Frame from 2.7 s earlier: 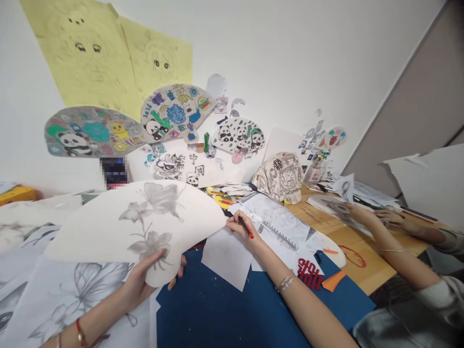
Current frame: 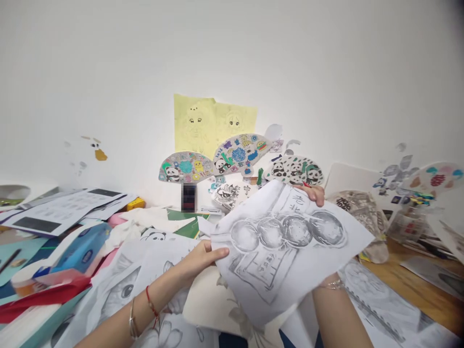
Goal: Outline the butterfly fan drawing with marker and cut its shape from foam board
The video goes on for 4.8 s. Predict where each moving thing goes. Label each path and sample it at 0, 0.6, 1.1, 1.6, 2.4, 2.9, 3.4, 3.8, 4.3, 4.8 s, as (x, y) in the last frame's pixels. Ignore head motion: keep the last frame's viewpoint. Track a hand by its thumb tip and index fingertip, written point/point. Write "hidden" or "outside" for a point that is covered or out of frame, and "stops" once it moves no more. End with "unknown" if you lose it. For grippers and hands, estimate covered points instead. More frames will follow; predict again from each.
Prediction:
white fan with butterfly and flower drawing: (236, 309) (236, 309) (236, 309) (236, 309) (258, 300) (258, 297) (257, 293) (241, 248) (243, 218) (254, 218)
red and black marker and pencil bunch: hidden (330, 218) (316, 212) (309, 211) (289, 231) (284, 240) (289, 239) (296, 227) (314, 218) (346, 233)
paper sheet with candied fruit skewer sketch: (286, 246) (216, 203) (194, 204) (201, 212) (198, 212) (198, 212) (198, 212) (198, 212) hidden hidden
left hand: (229, 250)/(232, 258) (191, 219)/(189, 232) (179, 226)/(173, 227) (180, 220)/(163, 212) (232, 285)/(225, 247) unknown

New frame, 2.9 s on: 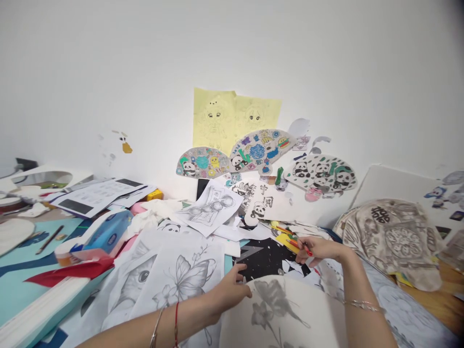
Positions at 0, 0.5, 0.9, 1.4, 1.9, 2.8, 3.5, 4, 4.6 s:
white fan with butterfly and flower drawing: (272, 307) (272, 304) (257, 252) (262, 220) (277, 222) (291, 219) (282, 212) (278, 211) (278, 209)
red and black marker and pencil bunch: (304, 247) (311, 247) (323, 235) (348, 228) (406, 256) (397, 274) (385, 280) (375, 271) (374, 266)
right hand: (304, 261)/(303, 250) (298, 254)/(307, 250) (294, 223)/(308, 226) (312, 209)/(330, 214) (362, 218)/(332, 222) (361, 269)/(359, 270) (347, 250)/(369, 281) (347, 243)/(365, 275) (349, 243)/(365, 269)

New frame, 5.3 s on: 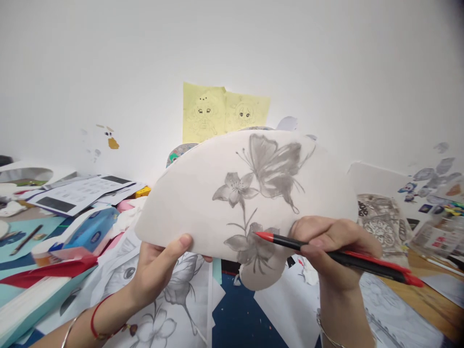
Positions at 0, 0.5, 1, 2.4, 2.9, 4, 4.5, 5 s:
white fan with butterfly and flower drawing: (249, 199) (249, 199) (248, 198) (247, 198) (247, 197) (248, 199) (247, 198) (260, 190)
red and black marker and pencil bunch: (337, 256) (336, 255) (332, 256) (341, 250) (348, 250) (337, 261) (344, 256) (360, 249)
left hand: (192, 232)/(199, 223) (191, 234)/(204, 233) unknown
right hand: (302, 246)/(315, 255) (300, 238)/(318, 259) (293, 241)/(314, 260) (308, 231)/(327, 252) (314, 234)/(334, 256) (302, 247)/(310, 263) (310, 243)/(328, 261) (332, 230)/(344, 251)

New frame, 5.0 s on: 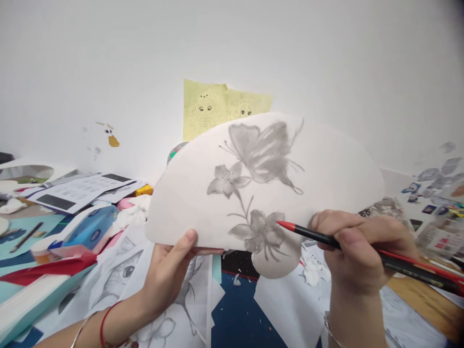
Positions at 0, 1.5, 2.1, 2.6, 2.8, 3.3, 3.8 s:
white fan with butterfly and flower drawing: (261, 189) (261, 182) (261, 182) (261, 183) (260, 183) (253, 199) (240, 221)
red and black marker and pencil bunch: (366, 251) (382, 257) (386, 256) (385, 255) (385, 255) (371, 237) (310, 204)
left hand: (194, 228)/(197, 206) (194, 236)/(212, 224) (193, 240)/(212, 228) (193, 239)/(212, 239) (194, 241)/(209, 240) (206, 221)/(208, 239) (202, 216)/(204, 226)
right hand: (336, 230)/(349, 252) (343, 233)/(365, 259) (351, 229)/(374, 256) (360, 229)/(374, 255) (362, 230)/(376, 257) (353, 218)/(349, 236) (306, 196)/(312, 204)

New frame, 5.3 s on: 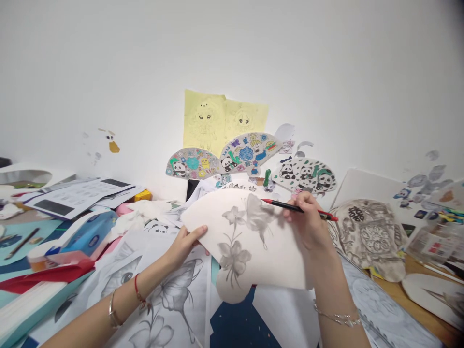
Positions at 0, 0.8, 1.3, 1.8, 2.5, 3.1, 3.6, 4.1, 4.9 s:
white fan with butterfly and flower drawing: (245, 240) (241, 250) (240, 249) (240, 250) (240, 250) (239, 249) (239, 250) (239, 249) (237, 247)
red and black marker and pencil bunch: (301, 210) (274, 222) (270, 222) (268, 222) (267, 221) (265, 221) (266, 222) (270, 221) (272, 222)
left hand: (207, 225)/(212, 225) (218, 249)/(224, 244) (220, 253)/(228, 254) (219, 252)/(226, 251) (219, 253)/(223, 250) (219, 252)/(225, 253) (219, 252)/(224, 249) stops
right hand: (296, 201)/(299, 209) (259, 217)/(266, 220) (257, 216)/(264, 223) (256, 216)/(263, 222) (255, 215)/(262, 222) (253, 216)/(260, 222) (254, 216)/(262, 223) (258, 215)/(264, 223) (261, 214)/(267, 221)

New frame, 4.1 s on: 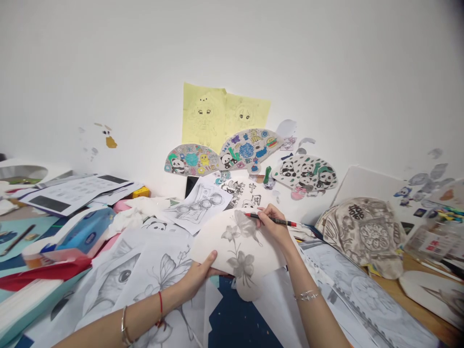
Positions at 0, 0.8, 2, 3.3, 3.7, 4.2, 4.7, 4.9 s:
white fan with butterfly and flower drawing: (239, 247) (236, 244) (240, 247) (229, 250) (230, 250) (228, 250) (241, 239) (252, 238)
red and black marker and pencil bunch: (271, 218) (273, 220) (273, 221) (268, 221) (262, 225) (261, 226) (304, 215) (321, 216)
left hand: (218, 250)/(224, 244) (216, 248)/(222, 247) (214, 246)/(219, 240) (226, 266)/(235, 291) (226, 265)/(236, 291) (225, 264)/(235, 287) (216, 246)/(228, 253) (208, 230)/(222, 228)
right hand: (258, 213)/(264, 221) (262, 212)/(267, 219) (261, 214)/(262, 216) (252, 209)/(254, 207) (249, 215)/(252, 224) (250, 214)/(252, 221) (279, 203)/(289, 205) (290, 200)/(303, 201)

